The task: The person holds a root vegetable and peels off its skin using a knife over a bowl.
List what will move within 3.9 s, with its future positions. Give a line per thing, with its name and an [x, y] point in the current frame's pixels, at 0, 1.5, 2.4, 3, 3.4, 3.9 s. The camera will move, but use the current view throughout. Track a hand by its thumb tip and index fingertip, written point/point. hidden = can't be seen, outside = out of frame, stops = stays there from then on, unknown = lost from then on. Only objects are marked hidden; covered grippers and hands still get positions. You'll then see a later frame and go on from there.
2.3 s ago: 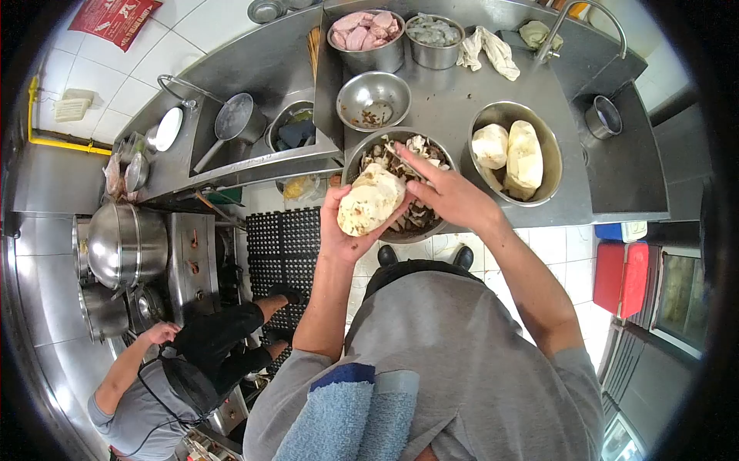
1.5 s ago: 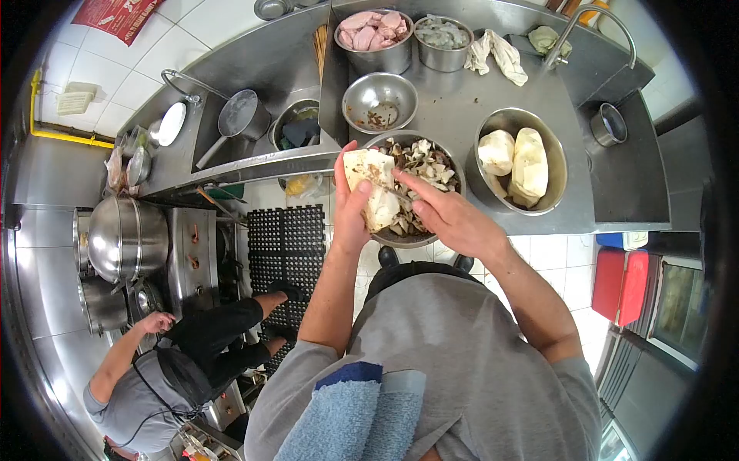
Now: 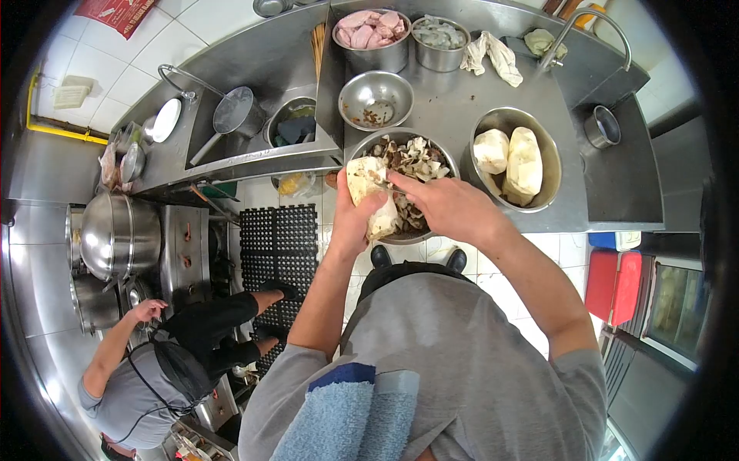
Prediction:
small paring knife: [390, 187] [415, 186] [406, 179] [406, 180] [413, 185] [408, 169]
left hand: [383, 194]/[362, 162] [379, 192]/[379, 168] [387, 200]/[392, 178] [391, 206]/[383, 166] [382, 195]/[381, 163] [378, 189]/[375, 153]
right hand: [420, 203]/[393, 175] [435, 195]/[441, 191] [450, 180]/[444, 173] [449, 184]/[426, 178] [424, 182]/[417, 188] [439, 182]/[424, 171]

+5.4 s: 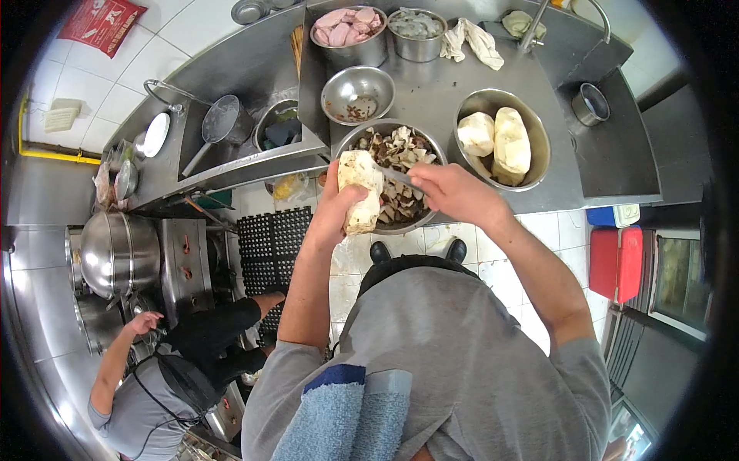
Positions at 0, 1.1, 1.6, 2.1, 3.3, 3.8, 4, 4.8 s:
pale peeled root vegetable with brown spots: [360, 191] [367, 186] [353, 182] [352, 176] [314, 186] [320, 183] [318, 179] [335, 175]
small paring knife: [398, 176] [399, 167] [403, 174] [436, 160] [368, 204] [371, 209] [368, 196] [379, 180]
left hand: [361, 190]/[357, 157] [375, 192]/[365, 150] [361, 188]/[350, 145] [319, 162]/[361, 136] [300, 195]/[289, 155] [306, 191]/[304, 149] [305, 185]/[297, 153] [318, 174]/[324, 151]
right hand: [414, 179]/[411, 181] [436, 179]/[418, 170] [439, 185]/[426, 174] [455, 165]/[442, 159] [400, 218]/[378, 198] [397, 225]/[376, 203] [391, 218]/[375, 192] [404, 204]/[385, 176]

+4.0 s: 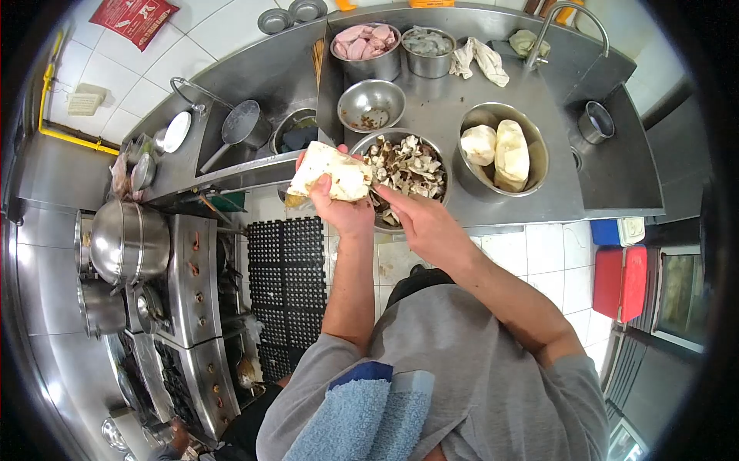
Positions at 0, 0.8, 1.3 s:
pale peeled root vegetable with brown spots: [331, 173] [346, 172] [348, 176]
small paring knife: [375, 191] [386, 178] [400, 179]
left hand: [319, 176]/[314, 149] [332, 169]/[338, 151] [329, 175]/[340, 157]
right hand: [396, 212]/[382, 188] [408, 201]/[392, 175] [415, 186]/[402, 167]

